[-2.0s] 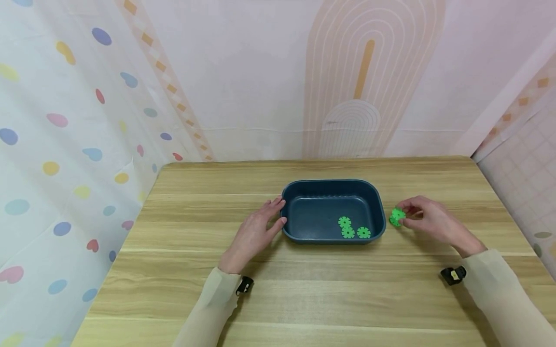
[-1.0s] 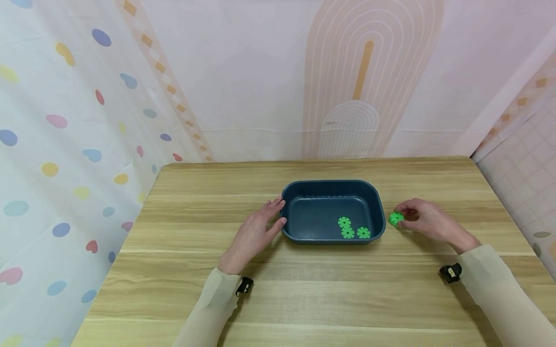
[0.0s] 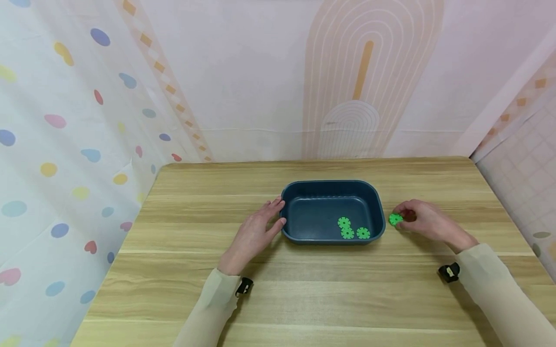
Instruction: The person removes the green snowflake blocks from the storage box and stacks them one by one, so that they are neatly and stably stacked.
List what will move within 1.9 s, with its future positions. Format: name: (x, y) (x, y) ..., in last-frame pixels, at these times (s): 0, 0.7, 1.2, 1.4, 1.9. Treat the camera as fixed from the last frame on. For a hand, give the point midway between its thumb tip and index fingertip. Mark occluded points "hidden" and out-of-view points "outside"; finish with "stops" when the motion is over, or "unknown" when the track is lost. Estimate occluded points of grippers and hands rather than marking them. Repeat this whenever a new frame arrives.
right hand: (381, 219) (381, 217) (380, 209) (375, 208) (346, 217)

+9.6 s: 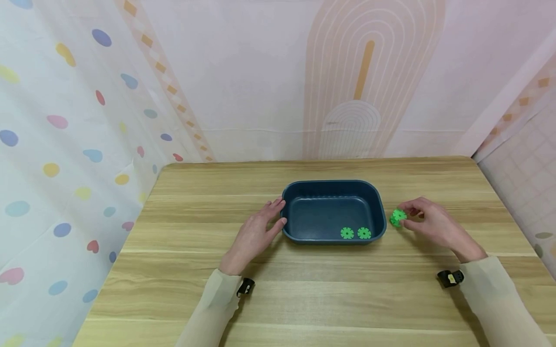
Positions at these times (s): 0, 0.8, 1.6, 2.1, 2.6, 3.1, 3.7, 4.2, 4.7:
right hand: (385, 215) (384, 218) (383, 219) (382, 219) (383, 216) (384, 206) (362, 209) (339, 222) (328, 226)

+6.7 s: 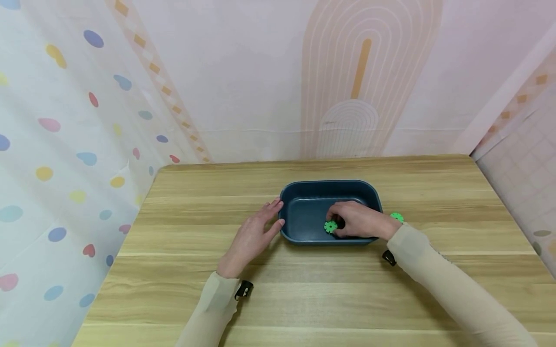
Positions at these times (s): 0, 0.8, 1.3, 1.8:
green snowflake block: (330, 227) (336, 218) (346, 215) (361, 212)
right hand: (317, 227) (323, 219) (333, 216) (346, 213)

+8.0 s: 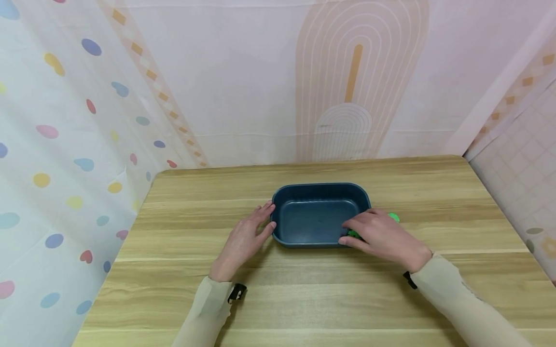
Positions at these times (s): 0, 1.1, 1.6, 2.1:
green snowflake block: (353, 233) (333, 228) (333, 227) (324, 230)
right hand: (329, 235) (308, 229) (316, 225) (308, 228)

